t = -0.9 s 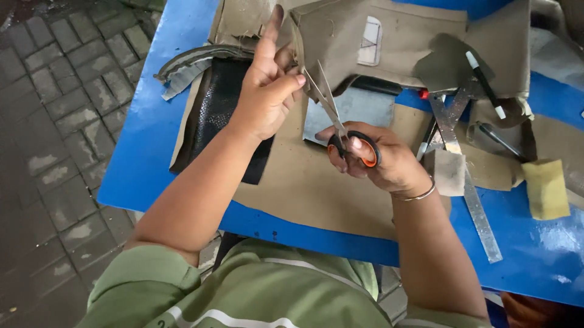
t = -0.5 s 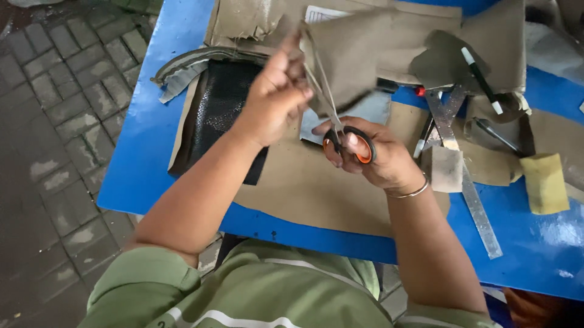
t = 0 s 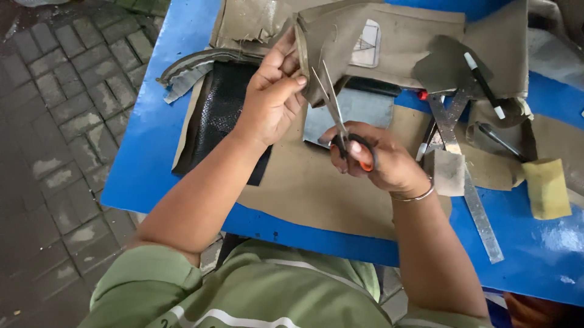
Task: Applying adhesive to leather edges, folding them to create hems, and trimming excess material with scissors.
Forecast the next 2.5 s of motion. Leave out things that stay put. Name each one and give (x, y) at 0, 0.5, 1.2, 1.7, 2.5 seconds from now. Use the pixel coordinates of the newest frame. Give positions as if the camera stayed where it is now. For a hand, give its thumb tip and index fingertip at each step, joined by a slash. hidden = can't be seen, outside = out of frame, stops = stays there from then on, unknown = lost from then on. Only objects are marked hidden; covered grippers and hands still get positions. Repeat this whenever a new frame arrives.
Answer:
black and orange scissors: (342, 132) (343, 127) (342, 126) (341, 126) (479, 119)
taupe leather piece: (330, 46) (359, 69) (360, 81) (335, 94) (330, 88)
left hand: (303, 80)/(298, 31) (330, 101)/(341, 61) (332, 92)/(333, 64) (305, 74)/(314, 73) (301, 71)/(310, 75)
right hand: (351, 145)/(324, 139) (352, 140)/(326, 135) (342, 134)/(330, 134) (337, 138)/(330, 131) (473, 138)/(488, 140)

